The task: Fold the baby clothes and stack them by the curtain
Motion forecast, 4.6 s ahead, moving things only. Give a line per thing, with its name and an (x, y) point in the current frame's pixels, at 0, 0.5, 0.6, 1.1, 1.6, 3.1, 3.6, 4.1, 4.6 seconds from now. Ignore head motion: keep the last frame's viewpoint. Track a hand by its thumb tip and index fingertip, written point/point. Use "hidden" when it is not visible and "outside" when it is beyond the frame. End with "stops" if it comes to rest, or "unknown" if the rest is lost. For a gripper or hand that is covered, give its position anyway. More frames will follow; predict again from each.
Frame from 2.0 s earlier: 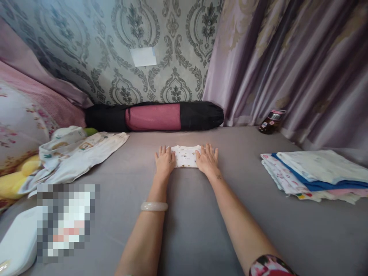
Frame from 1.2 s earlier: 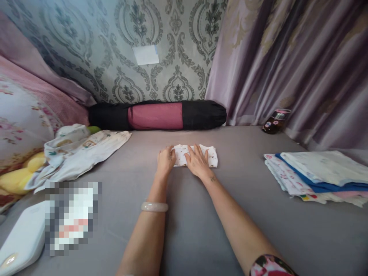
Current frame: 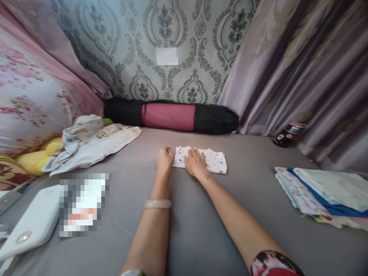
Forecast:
white dotted baby shirt: (197, 159) (197, 159) (197, 159) (197, 159) (197, 159) (200, 159) (200, 158) (207, 155) (209, 183)
left hand: (169, 149)/(171, 149) (169, 149)/(171, 149) (169, 149)/(172, 149) (170, 148)/(170, 145) (187, 149)/(187, 145) (183, 151)/(183, 147) (179, 149)/(182, 145) (183, 148)/(184, 146) (173, 177)/(181, 178)
right hand: (185, 156)/(188, 150) (179, 155)/(182, 149) (179, 155)/(182, 148) (174, 157)/(176, 148) (196, 151)/(198, 146) (213, 154)/(214, 150) (219, 157)/(216, 153) (231, 153)/(227, 150) (240, 188)/(231, 187)

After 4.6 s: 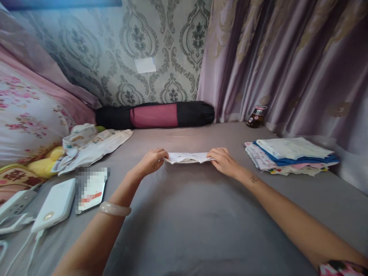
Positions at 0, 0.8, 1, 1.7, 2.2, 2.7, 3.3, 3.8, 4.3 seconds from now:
left hand: (162, 160)/(168, 160) (183, 159)/(186, 153) (184, 160)/(185, 155) (184, 162)/(184, 156) (184, 160)/(183, 155) (184, 161)/(182, 155) (181, 160)/(178, 155) (176, 160)/(173, 155) (169, 161)/(170, 156)
right hand: (214, 159)/(207, 160) (189, 161)/(185, 154) stops

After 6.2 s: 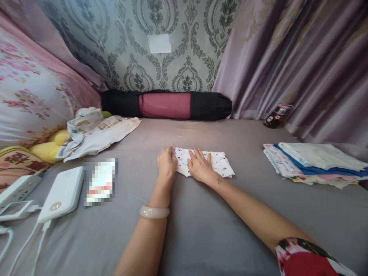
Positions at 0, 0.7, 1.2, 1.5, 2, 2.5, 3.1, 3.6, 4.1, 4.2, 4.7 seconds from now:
left hand: (171, 153)/(173, 148) (165, 152)/(166, 147) (161, 150)/(161, 145) (163, 150)/(162, 145) (164, 151)/(164, 146) (167, 151)/(167, 147) (173, 152)/(173, 148) (180, 155)/(174, 151) (179, 155)/(173, 159) (180, 155)/(175, 159) (184, 153)/(175, 157)
right hand: (190, 159)/(189, 151) (182, 158)/(183, 149) (169, 157)/(175, 147) (170, 156)/(176, 146) (175, 159)/(179, 150) (185, 159)/(187, 151) (189, 159)/(191, 151) (206, 165)/(206, 157) (227, 159)/(230, 161) (223, 160)/(225, 160) (225, 161)/(228, 167)

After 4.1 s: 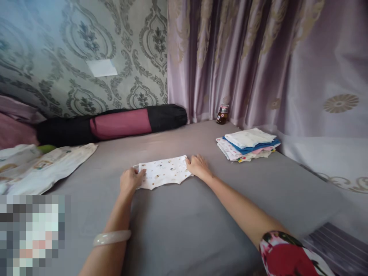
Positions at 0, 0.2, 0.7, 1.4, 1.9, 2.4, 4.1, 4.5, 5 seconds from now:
white dotted baby shirt: (164, 172) (163, 172) (165, 172) (213, 147) (252, 129) (257, 128) (250, 135) (225, 136) (225, 136)
left hand: (144, 170)/(139, 176) (144, 170)/(140, 175) (146, 167)/(137, 173) (190, 143)/(185, 149) (232, 129)/(230, 133) (240, 128)/(237, 132) (240, 143)/(234, 139) (178, 152)/(175, 148) (152, 161)/(149, 160)
right hand: (187, 160)/(192, 161) (185, 161)/(188, 161) (185, 162)/(189, 166) (228, 137)/(228, 139) (265, 117)/(269, 120) (273, 116)/(277, 115) (256, 128)/(256, 131) (238, 125)/(240, 127) (233, 131)/(238, 132)

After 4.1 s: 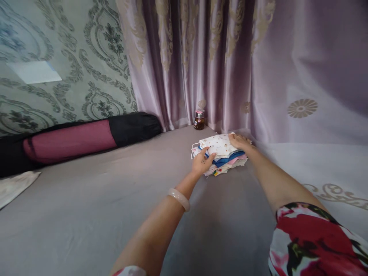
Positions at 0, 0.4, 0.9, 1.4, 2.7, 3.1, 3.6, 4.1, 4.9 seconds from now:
plain cream long-sleeved baby shirt: (15, 188) (15, 188) (15, 188) (15, 188) (15, 188) hidden outside outside (73, 190)
left hand: (214, 154)/(208, 149) (146, 170)/(144, 164) (110, 187)/(108, 185) (108, 188)/(108, 186) outside outside (9, 206)/(17, 195) (84, 184)/(89, 177) (130, 188)/(128, 185)
right hand: (231, 134)/(231, 136) (211, 133)/(215, 134) (207, 140)/(213, 139) unknown

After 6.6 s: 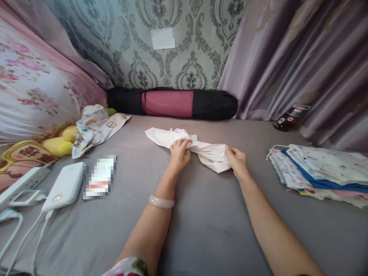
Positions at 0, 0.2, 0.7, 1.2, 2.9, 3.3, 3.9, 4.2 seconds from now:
plain cream long-sleeved baby shirt: (193, 147) (193, 147) (193, 149) (193, 150) (210, 125) (211, 120) (206, 119) (208, 119)
left hand: (187, 151)/(191, 142) (188, 148)/(190, 146) (191, 146)/(191, 144) (190, 150)/(188, 149) (180, 70)/(174, 79) (178, 66)/(171, 77) (174, 68)/(172, 78) (170, 71)/(169, 72)
right hand: (226, 146)/(224, 151) (225, 147)/(224, 151) (222, 147)/(221, 151) (221, 151)/(219, 154) (253, 76)/(254, 87) (252, 72)/(251, 82) (251, 67)/(246, 77) (271, 59)/(260, 66)

